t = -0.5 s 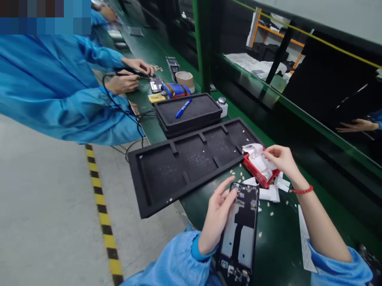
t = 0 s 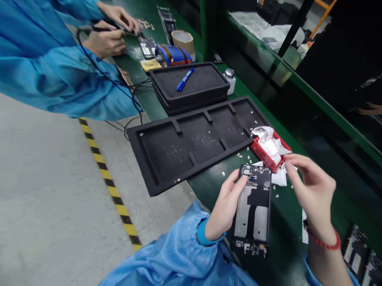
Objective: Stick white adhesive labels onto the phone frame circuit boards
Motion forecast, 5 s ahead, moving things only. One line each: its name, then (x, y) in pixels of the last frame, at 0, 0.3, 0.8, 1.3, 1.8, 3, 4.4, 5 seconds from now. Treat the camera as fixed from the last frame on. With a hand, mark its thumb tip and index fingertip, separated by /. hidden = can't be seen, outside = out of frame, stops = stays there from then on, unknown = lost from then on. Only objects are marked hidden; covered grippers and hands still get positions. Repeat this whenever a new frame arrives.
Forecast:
black phone frame with circuit board: (252, 209) (265, 205) (270, 206) (270, 204) (270, 205) (271, 206) (275, 207) (275, 206)
left hand: (249, 174)/(251, 170) (259, 190)/(265, 177) (261, 195)/(269, 177) (266, 193)/(270, 179) (265, 193)/(268, 183) (265, 196)/(272, 178) (272, 200)/(275, 181) (271, 197)/(273, 180)
right hand: (285, 164)/(284, 163) (269, 196)/(272, 195) (274, 194)/(275, 199) (275, 192)/(276, 195) (272, 196)/(275, 199) (277, 197)/(279, 200) (277, 197)/(280, 198) (278, 196)/(284, 194)

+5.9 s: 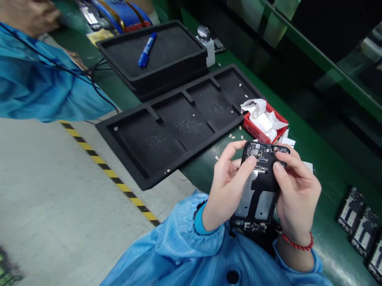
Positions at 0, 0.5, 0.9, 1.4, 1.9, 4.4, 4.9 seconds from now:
black phone frame with circuit board: (258, 188) (248, 193) (229, 182) (248, 190) (268, 198) hidden hidden
short white label backing strip: hidden hidden (263, 169) (258, 173) (291, 202) hidden (263, 166)
left hand: (258, 155)/(251, 147) (249, 173)/(245, 157) (232, 157)/(220, 142) unknown
right hand: (272, 168)/(277, 156) (257, 173)/(262, 178) (309, 182)/(307, 179) (261, 167)/(257, 164) (303, 194)/(297, 189) unknown

